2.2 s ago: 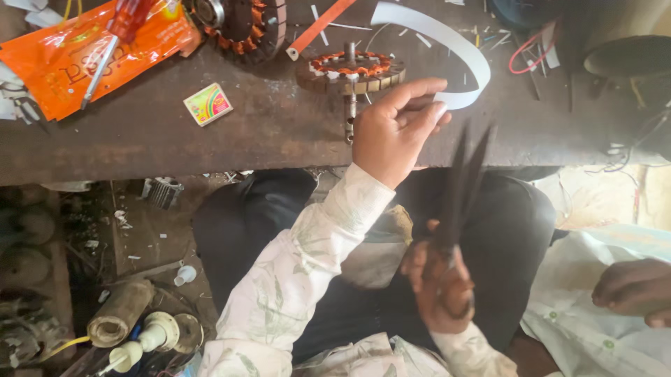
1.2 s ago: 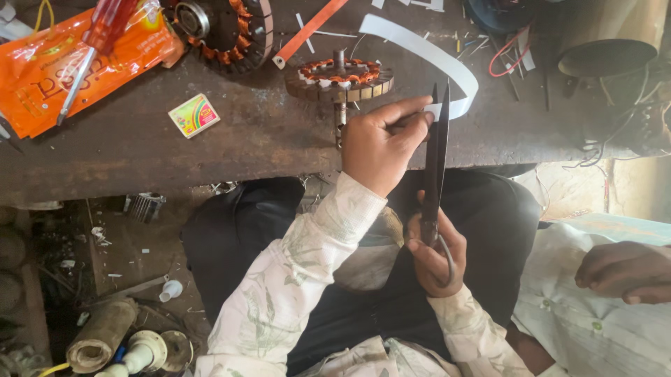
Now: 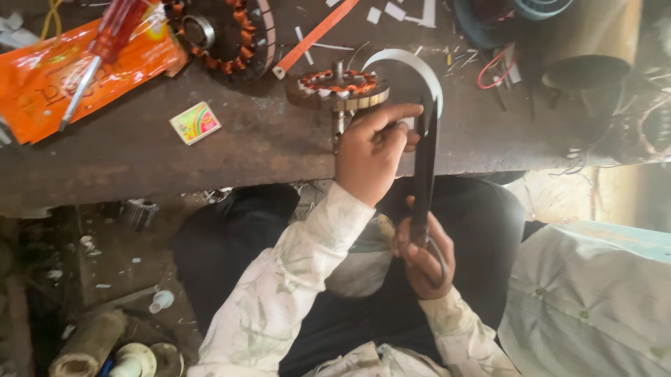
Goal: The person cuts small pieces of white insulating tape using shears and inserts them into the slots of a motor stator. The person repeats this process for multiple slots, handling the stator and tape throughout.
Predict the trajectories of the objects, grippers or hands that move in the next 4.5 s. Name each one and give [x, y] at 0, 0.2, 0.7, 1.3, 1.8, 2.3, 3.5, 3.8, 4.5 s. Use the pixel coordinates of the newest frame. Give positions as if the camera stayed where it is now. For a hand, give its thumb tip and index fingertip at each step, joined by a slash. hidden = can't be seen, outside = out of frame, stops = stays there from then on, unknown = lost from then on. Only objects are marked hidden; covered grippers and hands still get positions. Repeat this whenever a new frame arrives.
large black metal shears: [421, 194] [419, 198] [411, 196] [411, 183] [464, 71] hidden [465, 60] stops
small white insulation piece: [407, 124] [418, 125] [404, 124] [404, 122] [404, 134] hidden [374, 143] [365, 142] [391, 148]
left hand: [403, 126]/[418, 110] [410, 132]/[408, 117] [401, 128]/[398, 121] [402, 125]/[397, 115] [399, 134]/[413, 132] [412, 124]/[418, 110] [365, 145]/[370, 135] [352, 137]/[354, 130] [379, 148]/[383, 142]
right hand: [414, 249]/[411, 200] [419, 251]/[408, 199] [399, 248]/[400, 198] [401, 239]/[404, 191] [459, 117]/[473, 92] [452, 64]/[452, 52] [376, 148]/[379, 142] [362, 146]/[378, 132] [393, 146]/[403, 136]

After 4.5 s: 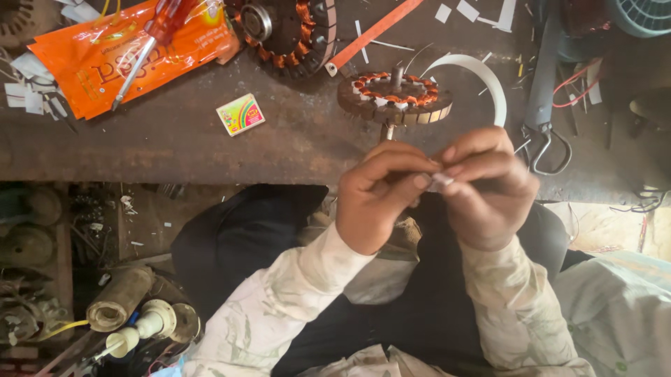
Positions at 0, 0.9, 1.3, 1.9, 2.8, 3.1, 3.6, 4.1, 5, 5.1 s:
copper-wound stator with shaft and white inserts: [394, 97] [394, 97] [394, 97] [394, 97] [409, 140] [413, 138] stops
small white insulation piece: [440, 180] [434, 167] [434, 166] [483, 167] [432, 149] [426, 149] [429, 148] [425, 147] stops
left hand: [426, 178]/[431, 171] [424, 164]/[425, 158] [424, 162]/[423, 160] [405, 164]/[410, 123] [391, 149]/[405, 107] [399, 150]/[408, 121] [396, 149]/[408, 120] [393, 157]/[418, 139] [401, 155]/[417, 149] [398, 156]/[417, 149]
right hand: [444, 180]/[457, 170] [439, 168]/[447, 155] [439, 168]/[446, 163] [486, 170]/[493, 165] [438, 152]/[445, 152] [430, 154]/[435, 155] [433, 148]/[444, 150] [431, 156]/[436, 150] stops

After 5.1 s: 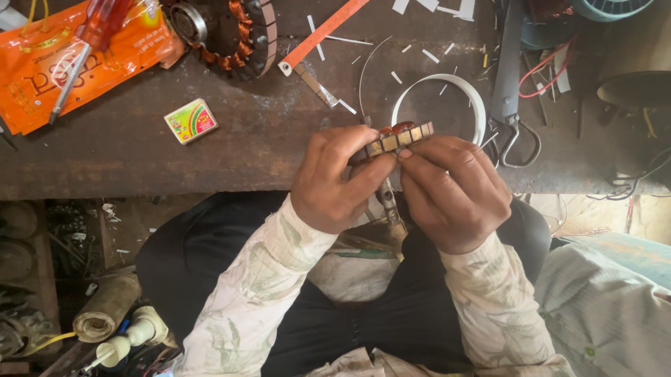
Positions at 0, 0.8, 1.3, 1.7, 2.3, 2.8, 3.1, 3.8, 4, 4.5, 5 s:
copper-wound stator with shaft and white inserts: [388, 142] [376, 144] [377, 152] [376, 149] [376, 146] [379, 151] [375, 154] [377, 140] [374, 141] [373, 140] [369, 145]
small white insulation piece: [398, 152] [388, 146] [388, 162] [390, 160] [390, 154] hidden hidden hidden hidden hidden hidden
left hand: [373, 161]/[391, 154] [375, 171]/[363, 157] [394, 183]/[377, 134] [390, 171]/[380, 134] [387, 163]/[384, 128] [388, 170]/[392, 135] [388, 172]/[391, 132] [378, 161]/[378, 119] [377, 162]/[382, 120] [378, 165]/[376, 123] [375, 160]/[384, 127]
right hand: [407, 156]/[409, 151] [416, 165]/[446, 127] [398, 171]/[414, 117] [392, 167]/[410, 123] [394, 162]/[411, 124] [394, 158]/[415, 128] [392, 155]/[408, 125] [398, 151]/[402, 148] [397, 156]/[393, 152] [406, 162]/[426, 152] [393, 159]/[402, 151]

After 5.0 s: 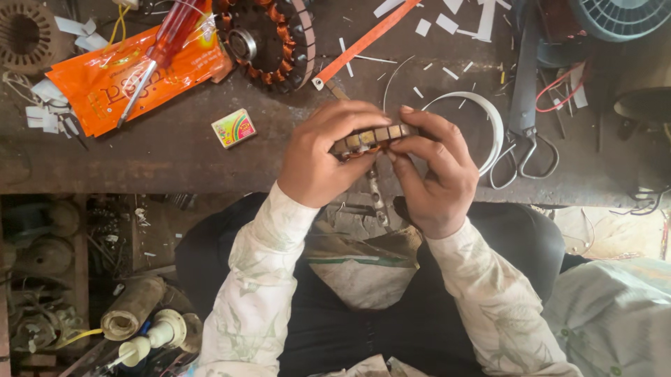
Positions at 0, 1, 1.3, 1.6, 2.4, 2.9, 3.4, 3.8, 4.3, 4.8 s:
large black metal shears: [524, 96] [524, 96] [524, 96] [524, 96] [524, 96] [524, 96] [524, 96] [524, 96] [513, 111] [482, 151]
long curled white insulating strip: [488, 105] [488, 105] [488, 105] [488, 105] [539, 90] [555, 80] [556, 104] [517, 118] [492, 120] [513, 128]
copper-wound stator with shaft and white inserts: [373, 139] [370, 116] [368, 116] [369, 129] [364, 107] [369, 109] [374, 112] stops
left hand: [378, 150]/[383, 119] [369, 127]/[366, 116] [364, 125]/[365, 119] [376, 149]/[362, 131] [372, 127]/[362, 96] [376, 153]/[366, 115] [460, 175]/[461, 145] [457, 165]/[442, 134] [438, 156]/[430, 143] [433, 149]/[434, 139]
right hand: [394, 150]/[400, 141] [398, 142]/[392, 128] [395, 144]/[389, 129] [448, 134]/[446, 113] [534, 106]/[540, 104] [548, 95]/[559, 92] [524, 130]/[543, 138] [496, 143]/[501, 132] [488, 146]/[518, 123] [484, 203]/[515, 160]

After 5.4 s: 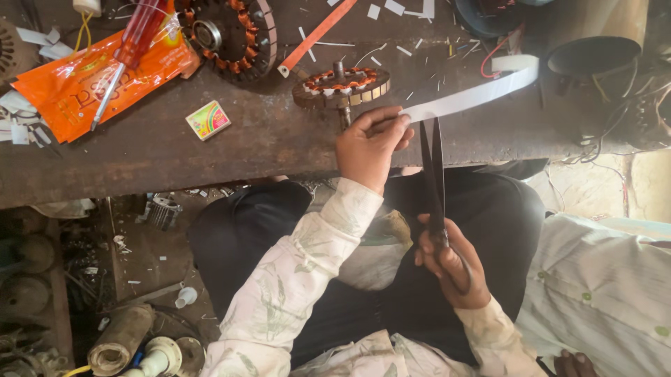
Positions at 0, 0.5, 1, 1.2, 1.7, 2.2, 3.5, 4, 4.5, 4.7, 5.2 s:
large black metal shears: [436, 209] [431, 193] [425, 186] [424, 187] [422, 182] [428, 183] [427, 189] [426, 191] [432, 187] stops
long curled white insulating strip: [488, 93] [479, 85] [481, 94] [481, 95] [498, 139] stops
small white insulation piece: hidden hidden hidden hidden [403, 119] [415, 121] [416, 118] [415, 125] [415, 125] [416, 118] [425, 117]
left hand: [404, 122]/[401, 112] [401, 120]/[397, 111] [401, 125]/[400, 115] [401, 125]/[400, 115] [399, 124]/[397, 116] [409, 128]/[405, 112] [410, 123]/[410, 104] [410, 128]/[407, 119] [412, 130]/[412, 113] [412, 127]/[409, 114] [420, 129]/[418, 106]
right hand: [451, 253]/[423, 217] [427, 248]/[422, 207] [420, 236]/[416, 194] [416, 237]/[415, 194] [415, 231]/[412, 195] [422, 239]/[414, 196] [418, 241]/[413, 197] stops

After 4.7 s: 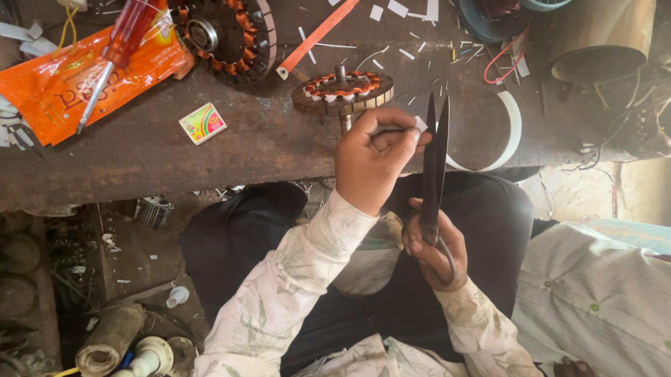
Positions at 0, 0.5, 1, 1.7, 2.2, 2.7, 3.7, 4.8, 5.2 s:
large black metal shears: [432, 194] [429, 194] [427, 196] [462, 44] [440, 53] [466, 44] stops
small white insulation piece: [419, 124] [428, 124] [425, 129] [379, 94] [407, 133] [424, 135] [425, 126] [429, 126] [431, 126]
left hand: [414, 134]/[412, 120] [423, 136]/[422, 112] [420, 139]/[420, 124] [381, 100]/[383, 85] [404, 144]/[399, 135] [406, 141]/[411, 131] [387, 119]/[386, 120] [430, 142]/[430, 126] [423, 128]/[427, 117]
right hand: [415, 245]/[413, 201] [412, 248]/[411, 201] [407, 244]/[411, 204] [466, 82]/[480, 45] [445, 88]/[460, 53] [430, 147]/[434, 125] [465, 158]/[477, 143] [450, 155]/[458, 135] [436, 130]/[442, 127]

